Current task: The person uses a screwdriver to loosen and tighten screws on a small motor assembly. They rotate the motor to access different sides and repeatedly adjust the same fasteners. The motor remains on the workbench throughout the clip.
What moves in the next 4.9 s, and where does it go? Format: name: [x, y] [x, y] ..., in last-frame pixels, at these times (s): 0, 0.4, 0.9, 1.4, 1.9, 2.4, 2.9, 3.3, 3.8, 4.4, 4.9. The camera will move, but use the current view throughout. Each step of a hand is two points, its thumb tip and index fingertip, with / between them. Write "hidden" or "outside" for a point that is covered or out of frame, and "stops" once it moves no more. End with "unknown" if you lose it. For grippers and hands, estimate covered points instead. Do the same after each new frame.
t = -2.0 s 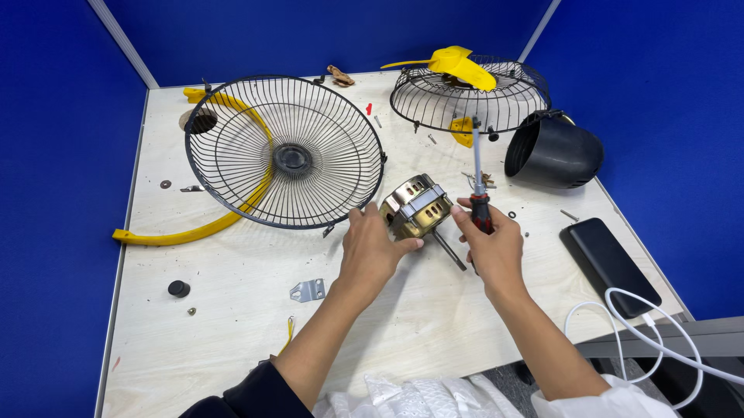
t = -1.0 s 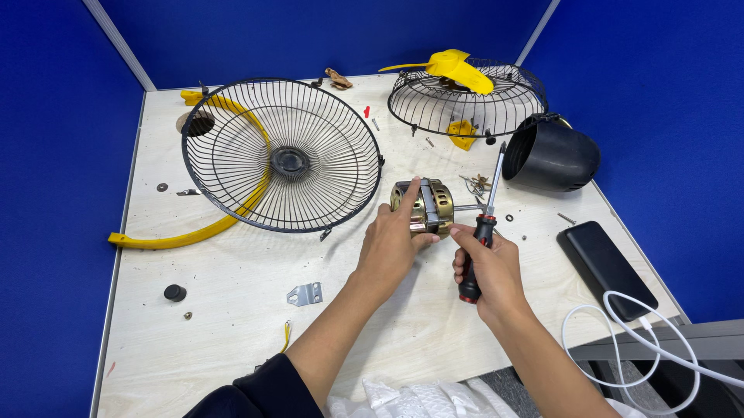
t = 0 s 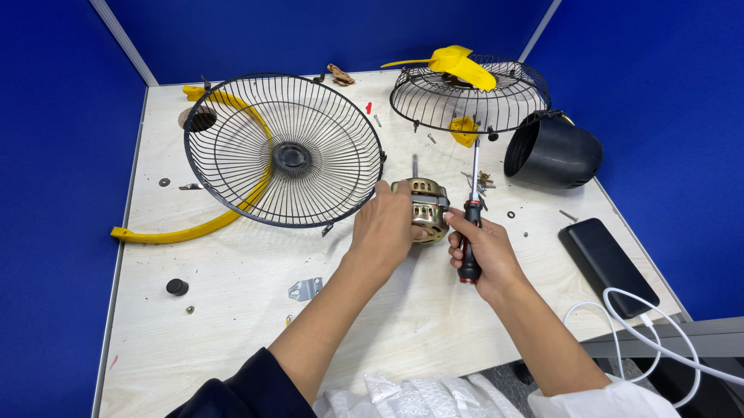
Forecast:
red and black screwdriver: [474, 206] [483, 244] [490, 254] [488, 252] [490, 252] [490, 249] [491, 248] [490, 250] [492, 249] [489, 253] [485, 254]
left hand: [425, 237]/[404, 189] [434, 224]/[400, 185] [440, 226]/[416, 171] [440, 230]/[426, 180] [439, 230]/[426, 178] [439, 229]/[428, 179] stops
right hand: [446, 216]/[443, 217] [490, 268]/[475, 269] [516, 268]/[493, 274] [513, 265]/[490, 274] [524, 269]/[500, 288] [524, 264]/[487, 269] [518, 255]/[493, 274] [512, 259]/[491, 280] [492, 278]/[514, 269] [494, 284]/[509, 293] [517, 273]/[492, 295]

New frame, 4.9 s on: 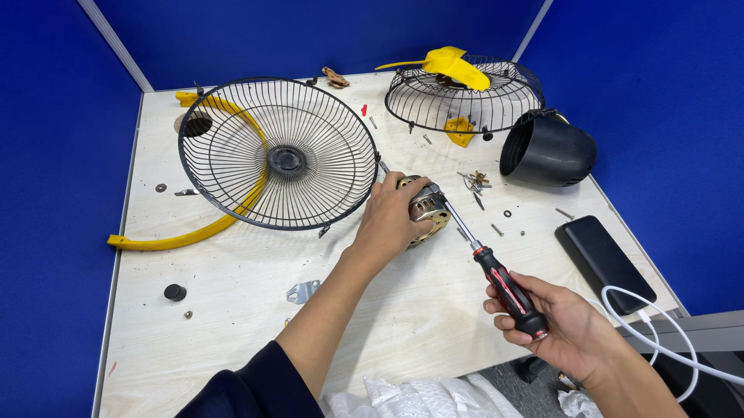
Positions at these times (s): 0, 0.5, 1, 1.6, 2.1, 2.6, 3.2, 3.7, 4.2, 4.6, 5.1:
red and black screwdriver: [482, 253] [486, 253] [481, 258] [485, 259] [483, 261] [484, 263] [484, 263] [534, 279] [481, 231] [446, 244] [439, 252]
left hand: [432, 233]/[428, 182] [432, 232]/[426, 183] [432, 233]/[426, 183] [433, 234]/[428, 185] [437, 238]/[430, 189] [435, 236]/[430, 189] [436, 238]/[430, 189] [372, 214]/[439, 183] [427, 240]/[411, 171] [417, 246]/[414, 174] [420, 247]/[414, 177]
right hand: [514, 271]/[490, 294] [537, 270]/[504, 298] [513, 267]/[498, 295] [483, 289]/[489, 297] [503, 274]/[495, 304] [483, 280]/[491, 297] [488, 285]/[494, 293] [500, 298]/[516, 315] [458, 252]/[450, 219] [444, 263]/[434, 209] [443, 271]/[432, 204]

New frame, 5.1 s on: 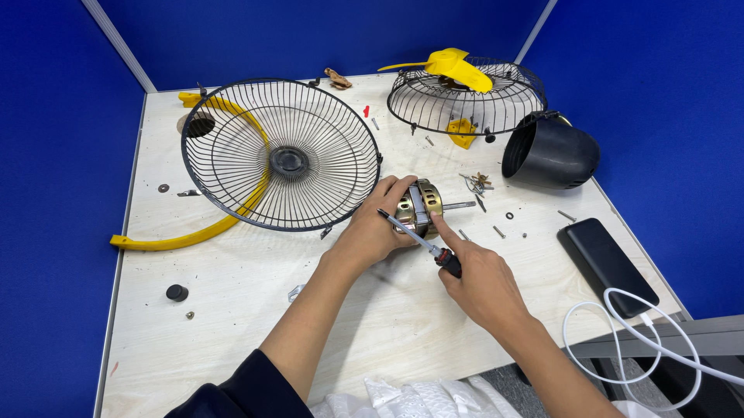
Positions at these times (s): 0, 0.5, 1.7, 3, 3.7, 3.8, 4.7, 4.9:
red and black screwdriver: [441, 255] [437, 256] [440, 261] [448, 237] [486, 239] [485, 238] [479, 235] [479, 235]
left hand: [422, 250]/[416, 180] [420, 251]/[416, 179] [418, 219]/[416, 175] [419, 222]/[411, 180] [401, 190]/[398, 174] [424, 215]/[393, 193] [430, 233]/[407, 206] [429, 232]/[408, 207]
right hand: [445, 274]/[434, 207] [442, 275]/[448, 206] [438, 279]/[449, 212] [438, 256]/[453, 209] [478, 256]/[497, 252] [474, 254]/[496, 253] [422, 216]/[438, 179] [419, 219]/[439, 177]

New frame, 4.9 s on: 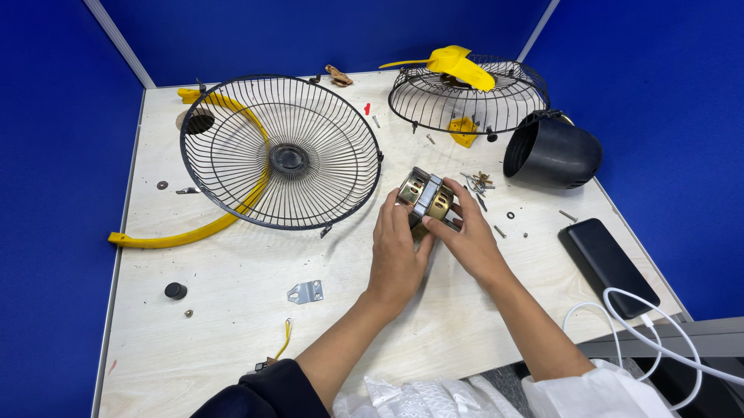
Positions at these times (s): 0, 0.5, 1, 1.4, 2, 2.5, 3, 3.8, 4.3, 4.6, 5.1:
red and black screwdriver: [485, 238] [485, 238] [485, 238] [485, 238] [485, 238] [485, 238] [485, 238] [485, 238] [485, 242] [483, 242] [498, 279]
left hand: [434, 234]/[413, 208] [436, 234]/[413, 207] [435, 234]/[413, 206] [434, 236]/[412, 206] [424, 234]/[403, 193] [403, 218]/[407, 205] [425, 224]/[406, 204] [420, 250]/[406, 199] [431, 237]/[429, 162] [430, 231]/[424, 167] [439, 242]/[431, 172]
right hand: [424, 220]/[445, 178] [432, 212]/[444, 181] [430, 212]/[443, 180] [423, 221]/[446, 180] [429, 229]/[435, 220] [431, 224]/[436, 219] [430, 222]/[437, 219] [444, 223]/[457, 211] [472, 253]/[501, 225] [475, 260]/[495, 251] [493, 298]/[499, 293]

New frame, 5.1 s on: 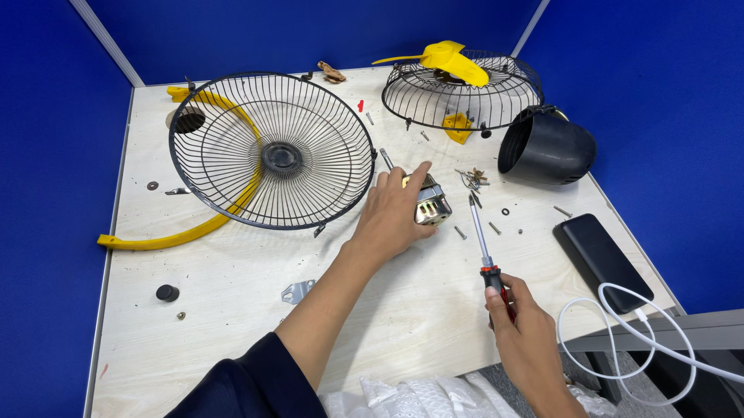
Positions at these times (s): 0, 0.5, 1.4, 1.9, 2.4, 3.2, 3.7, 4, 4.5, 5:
brass and silver fan motor: [422, 202] [421, 202] [421, 203] [418, 201] [418, 203] [404, 241] stops
red and black screwdriver: [491, 272] [481, 268] [484, 262] [484, 251] [483, 258] [484, 285] stops
left hand: [433, 237]/[423, 167] [433, 236]/[426, 175] [432, 233]/[429, 173] [431, 234]/[419, 168] [430, 236]/[417, 170] [406, 203]/[397, 204] [417, 211]/[415, 211] stops
right hand: [486, 291]/[493, 286] [475, 289]/[492, 282] [481, 285]/[497, 276] [502, 257]/[490, 279] [493, 271]/[486, 290] [505, 285]/[483, 313] stops

